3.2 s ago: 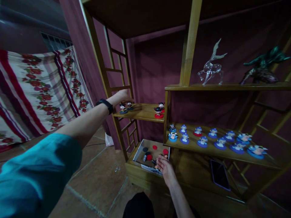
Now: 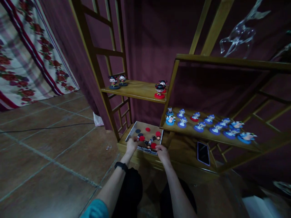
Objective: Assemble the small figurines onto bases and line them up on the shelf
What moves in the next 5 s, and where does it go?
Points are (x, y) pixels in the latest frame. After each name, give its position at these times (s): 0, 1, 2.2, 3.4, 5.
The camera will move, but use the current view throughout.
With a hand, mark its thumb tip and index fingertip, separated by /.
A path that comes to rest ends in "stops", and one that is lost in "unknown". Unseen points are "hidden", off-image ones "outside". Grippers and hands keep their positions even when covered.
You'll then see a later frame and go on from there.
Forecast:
figurine with black hair buns: (160, 90) (160, 90) (160, 90) (159, 89) (144, 141)
round red base: (160, 96) (160, 96) (160, 96) (161, 96) (151, 144)
round dark grey base: (140, 135) (140, 135) (149, 133) (156, 148) hidden
left hand: (137, 142)/(139, 139) (139, 134)/(139, 132) (148, 135)/(148, 132) (160, 95)/(157, 81) (149, 142)/(146, 140)

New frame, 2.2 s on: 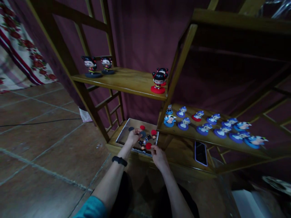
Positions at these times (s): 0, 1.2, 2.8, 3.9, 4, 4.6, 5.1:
figurine with black hair buns: (159, 81) (158, 80) (138, 143) (141, 144) (142, 145) (143, 146) (144, 147)
round red base: (158, 90) (159, 90) (145, 145) hidden hidden hidden hidden
round dark grey base: (143, 134) (150, 151) hidden (147, 145) (147, 145) (146, 147) (146, 151)
left hand: (143, 136)/(142, 133) (160, 88)/(156, 66) (143, 144)/(139, 143) (145, 147)/(143, 142) (145, 147)/(143, 142) (144, 147)/(146, 143) (144, 148)/(146, 143)

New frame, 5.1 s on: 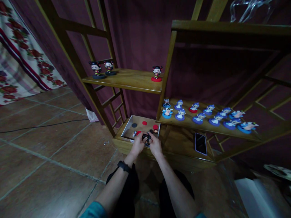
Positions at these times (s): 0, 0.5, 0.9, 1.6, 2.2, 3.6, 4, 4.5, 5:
figurine with black hair buns: (146, 139) (146, 139) (145, 139) (145, 139) (144, 139) (145, 139) (146, 140) (146, 143) (149, 149)
round dark grey base: (148, 142) hidden hidden hidden hidden hidden hidden (145, 148) (149, 155)
left hand: (146, 139)/(148, 135) (146, 141)/(149, 136) (144, 141)/(143, 131) (149, 142)/(148, 136) (149, 143)/(145, 134) (149, 143)/(146, 136) (149, 143)/(146, 138) (148, 151)/(145, 146) (150, 158)/(148, 151)

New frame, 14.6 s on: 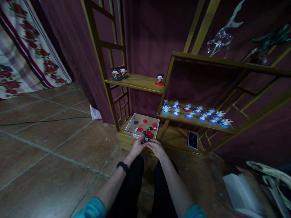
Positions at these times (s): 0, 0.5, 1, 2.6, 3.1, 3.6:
figurine with black hair buns: (146, 138) (145, 138) (140, 129) hidden hidden (155, 82)
round dark grey base: (146, 142) (144, 142) (139, 133) hidden hidden (154, 88)
left hand: (149, 144)/(148, 139) (148, 144)/(146, 140) (145, 135)/(144, 131) unknown
right hand: (149, 143)/(151, 141) (149, 142)/(149, 140) (151, 141)/(150, 139) (155, 140)/(153, 139) (156, 140)/(154, 139) (156, 138)/(154, 137)

